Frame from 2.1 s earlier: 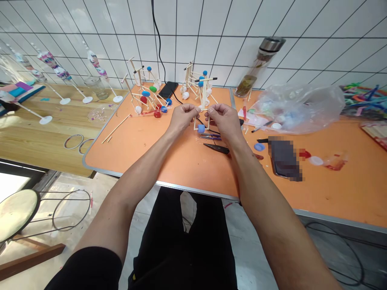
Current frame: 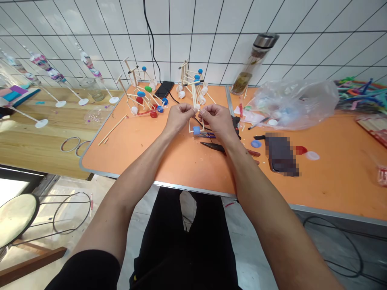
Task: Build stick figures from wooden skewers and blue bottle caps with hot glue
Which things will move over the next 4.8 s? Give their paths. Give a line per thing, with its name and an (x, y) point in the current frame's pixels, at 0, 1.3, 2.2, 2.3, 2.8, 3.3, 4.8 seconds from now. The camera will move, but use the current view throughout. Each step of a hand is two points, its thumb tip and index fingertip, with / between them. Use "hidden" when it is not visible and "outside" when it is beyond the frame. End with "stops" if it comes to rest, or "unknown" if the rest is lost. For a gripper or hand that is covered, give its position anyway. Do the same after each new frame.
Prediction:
wooden stick frame with blue bottle cap: (196, 111) (188, 108) (196, 112) (195, 111) (196, 113) (194, 111) (191, 99)
left hand: (197, 109)/(195, 114) (188, 103)/(187, 108) (196, 109)/(194, 114) (197, 109)/(194, 115) (197, 110)/(195, 116) (195, 108)/(194, 114) (185, 100)/(184, 106)
right hand: (197, 110)/(201, 115) (242, 82)/(236, 93) (197, 110)/(200, 116) (197, 110)/(200, 116) (197, 111)/(201, 117) (198, 102)/(202, 116) (197, 107)/(199, 115)

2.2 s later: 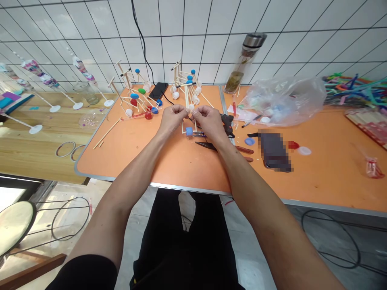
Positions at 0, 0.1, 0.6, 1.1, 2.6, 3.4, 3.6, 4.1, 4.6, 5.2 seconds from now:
wooden stick frame with blue bottle cap: (189, 112) (189, 112) (189, 113) (188, 112) (184, 100) (192, 88) (190, 87) (189, 86) (189, 87) (196, 95)
left hand: (190, 109)/(187, 115) (190, 109)/(188, 115) (190, 111)/(188, 116) (188, 109)/(188, 114) (178, 101)/(177, 107) (200, 116)/(191, 109) (199, 115)/(190, 108) (198, 113)/(190, 107) (197, 113)/(189, 109) (199, 120)/(194, 113)
right hand: (190, 110)/(193, 117) (190, 111)/(193, 116) (190, 112)/(194, 117) (191, 103)/(196, 116) (190, 107)/(193, 116) (192, 107)/(195, 111) (194, 103)/(196, 110) (191, 104)/(195, 111) (191, 105)/(195, 112) (200, 99)/(201, 106)

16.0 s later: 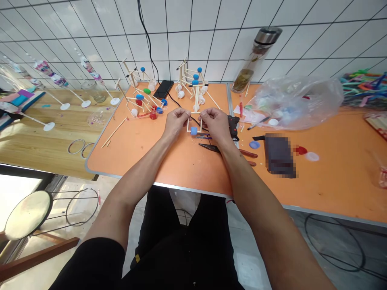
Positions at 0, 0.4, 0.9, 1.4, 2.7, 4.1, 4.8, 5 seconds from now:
wooden stick frame with blue bottle cap: (195, 113) (195, 112) (193, 113) (189, 114) (182, 113) stops
left hand: (192, 110)/(188, 117) (192, 110)/(189, 116) (200, 110)/(191, 117) (196, 110)/(189, 118) (185, 106)/(183, 114) (182, 110)/(184, 110) stops
right hand: (197, 110)/(201, 117) (199, 112)/(201, 116) (197, 114)/(199, 118) (192, 116)/(196, 120) unknown

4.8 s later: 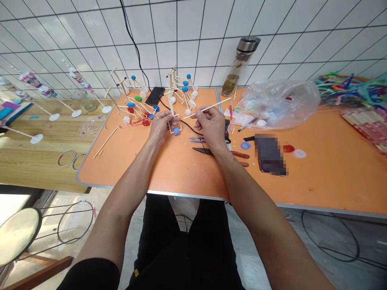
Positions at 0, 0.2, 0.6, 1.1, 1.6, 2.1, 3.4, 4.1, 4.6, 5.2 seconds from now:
long wooden skewer: (207, 109) (207, 109) (207, 109) (201, 114) (195, 116) (198, 116) (196, 116) (195, 116) (195, 116) (201, 114)
right hand: (194, 107)/(198, 112) (195, 107)/(200, 111) (194, 107)/(197, 111) (192, 111)/(195, 113) (188, 113)/(190, 114) (188, 113)/(191, 116) (187, 115)/(189, 119) (186, 117)/(190, 124) (188, 115)/(191, 121) (194, 111)/(197, 114)

